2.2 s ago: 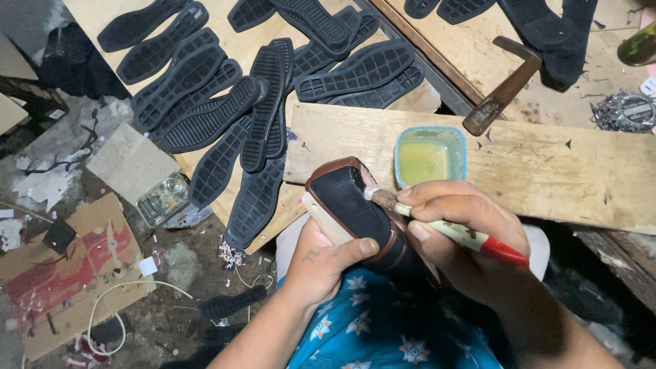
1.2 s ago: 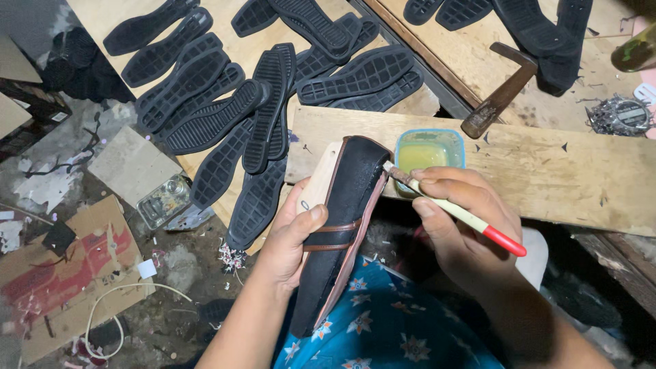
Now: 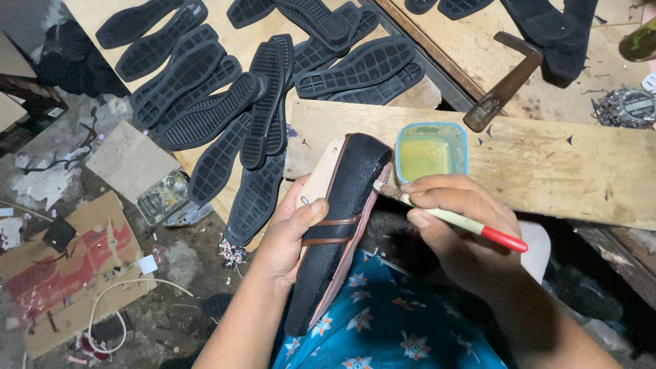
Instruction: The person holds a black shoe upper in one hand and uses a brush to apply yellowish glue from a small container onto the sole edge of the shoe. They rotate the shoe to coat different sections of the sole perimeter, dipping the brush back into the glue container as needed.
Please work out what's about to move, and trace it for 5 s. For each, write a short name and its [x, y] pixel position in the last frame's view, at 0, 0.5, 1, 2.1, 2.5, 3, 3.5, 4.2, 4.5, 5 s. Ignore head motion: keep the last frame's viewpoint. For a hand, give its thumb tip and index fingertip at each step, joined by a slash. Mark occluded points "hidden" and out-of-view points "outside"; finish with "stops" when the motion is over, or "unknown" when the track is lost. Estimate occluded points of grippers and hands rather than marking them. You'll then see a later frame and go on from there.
black shoe with brown strap and pink underside: [334, 231] [330, 234] [337, 199] [309, 219] [304, 229] [329, 254] [315, 210] outside hidden hidden
cream glue brush with red tip: [451, 217] [470, 193] [406, 244] [517, 152] [490, 164] stops
left hand: [321, 201]/[333, 173] [318, 190]/[347, 172] [316, 145]/[353, 155] [321, 183]/[345, 174] [309, 205]/[342, 204] [326, 220]/[376, 231] [280, 203]/[331, 206] [357, 209]/[349, 205] unknown
right hand: [417, 218]/[421, 201] [437, 200]/[440, 184] [380, 261]/[376, 247] [507, 151]/[517, 137] [485, 166]/[499, 155] [428, 233]/[422, 158] [400, 242]/[380, 185] outside unknown

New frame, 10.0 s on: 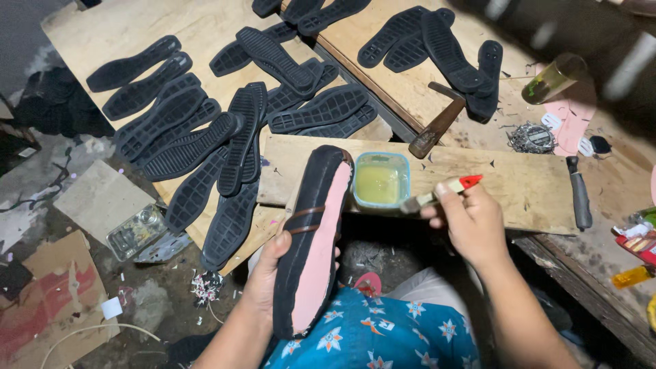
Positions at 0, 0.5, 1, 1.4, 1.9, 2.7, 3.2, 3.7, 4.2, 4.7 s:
cream glue brush with red tip: [441, 193] [456, 217] [454, 220] [440, 225] [427, 240] [426, 248] [425, 243] [420, 255] [416, 247] [403, 262]
black shoe with brown strap and pink underside: [313, 242] [343, 244] [341, 241] [336, 242] [333, 241] [330, 238] [328, 238] [326, 234] stops
left hand: [286, 231]/[325, 224] [327, 255]/[340, 204] [332, 262]/[327, 203] [328, 260]/[323, 200] [325, 255]/[322, 201] [322, 252]/[316, 197] [320, 253]/[313, 198] [314, 243]/[312, 196] [319, 242]/[314, 202] [318, 235]/[311, 202]
right hand: [443, 187]/[437, 192] [437, 211]/[459, 203] [432, 219]/[450, 209] [418, 224]/[436, 211] [404, 238]/[419, 225] [404, 252]/[414, 237] [406, 249]/[414, 233] [398, 253]/[412, 239] [395, 248]/[406, 233] [384, 265]/[394, 247]

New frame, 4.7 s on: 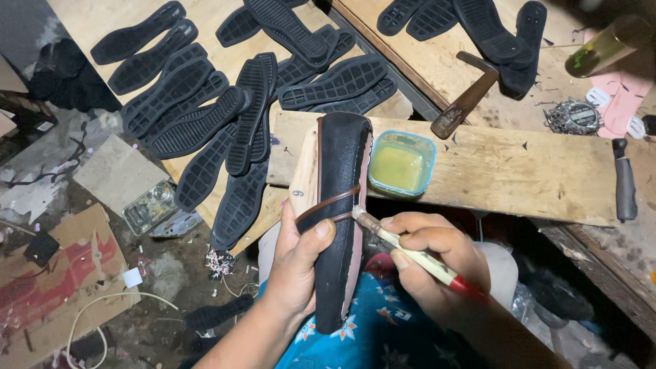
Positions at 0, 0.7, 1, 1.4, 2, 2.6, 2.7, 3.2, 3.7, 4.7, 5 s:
cream glue brush with red tip: [420, 256] [418, 154] [429, 149] [466, 200] [456, 231] [451, 226] [453, 227] [439, 258] [444, 242] [435, 282] [420, 308]
black shoe with brown strap and pink underside: [333, 220] [320, 220] [317, 223] [348, 223] [354, 223] [349, 209] [348, 209] [343, 207] [346, 209] [337, 204] [341, 206]
left hand: [329, 224]/[322, 186] [295, 220]/[312, 191] [286, 214]/[328, 211] [324, 217]/[345, 188] [333, 224]/[349, 188] [347, 230]/[338, 178] [347, 230]/[335, 178] [342, 225]/[331, 177] [344, 226]/[334, 179] [332, 204]/[326, 176] [336, 213]/[332, 170]
right hand: [399, 258]/[411, 240] [409, 164]/[416, 154] [415, 160]/[423, 150] [450, 208]/[456, 189] [418, 228]/[441, 215] [417, 226]/[434, 213] [418, 229]/[435, 217] [402, 248]/[425, 236] [409, 236]/[433, 223] [398, 275]/[416, 253] [383, 287]/[394, 264]

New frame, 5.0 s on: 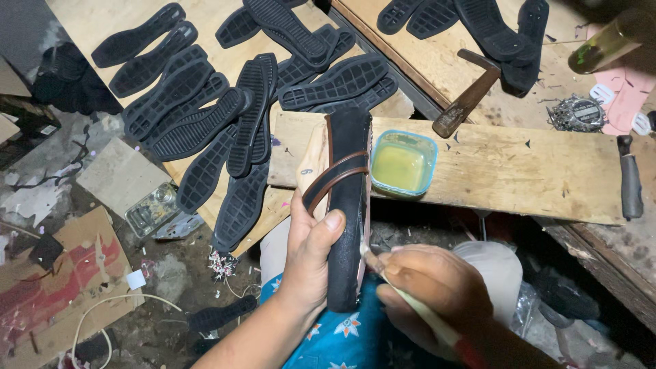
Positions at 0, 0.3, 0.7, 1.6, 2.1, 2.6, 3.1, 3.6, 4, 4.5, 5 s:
cream glue brush with red tip: [422, 310] [458, 231] [449, 245] [444, 249] [435, 273] [462, 173] [461, 152] [457, 223] [451, 222] [448, 258] [448, 271]
black shoe with brown strap and pink underside: [342, 207] [350, 212] [346, 208] [340, 205] [334, 206] [327, 202] [323, 201] [344, 199] [344, 199] [335, 199] [332, 202]
left hand: [337, 214]/[332, 170] [346, 228]/[334, 174] [343, 221]/[331, 172] [342, 214]/[329, 168] [332, 209]/[323, 175] [320, 202]/[319, 176] [306, 195]/[320, 169] [338, 193]/[336, 173] [341, 192]/[335, 169] [332, 187]/[328, 170] [323, 184]/[333, 177]
right hand: [385, 288]/[396, 265] [415, 225]/[419, 206] [407, 237]/[412, 218] [402, 241]/[406, 223] [393, 267]/[400, 245] [434, 180]/[441, 165] [439, 157]/[447, 145] [422, 229]/[433, 209] [418, 225]/[420, 208] [408, 257]/[412, 238] [409, 269]/[416, 247]

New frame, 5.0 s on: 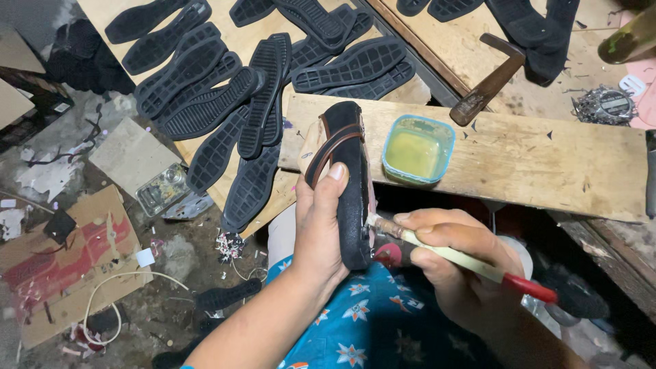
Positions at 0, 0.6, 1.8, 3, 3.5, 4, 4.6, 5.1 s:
cream glue brush with red tip: [462, 258] [450, 277] [472, 279] [468, 215] [434, 205] [435, 139] [489, 234] [475, 242]
black shoe with brown strap and pink underside: [344, 184] [340, 182] [339, 183] [326, 232] [348, 246] [345, 235] [364, 231] [369, 237]
left hand: [337, 166]/[347, 160] [331, 161]/[344, 162] [314, 159]/[351, 142] [356, 256]/[340, 187] [376, 263]/[359, 202] [368, 266]/[352, 202] [378, 255]/[365, 189] [380, 253]/[370, 192]
right hand: [421, 255]/[431, 233] [408, 271]/[416, 247] [435, 257]/[449, 241] [450, 224]/[439, 206] [424, 211]/[409, 203] [423, 153]/[428, 144] [456, 239]/[466, 217] [435, 242]/[443, 226]

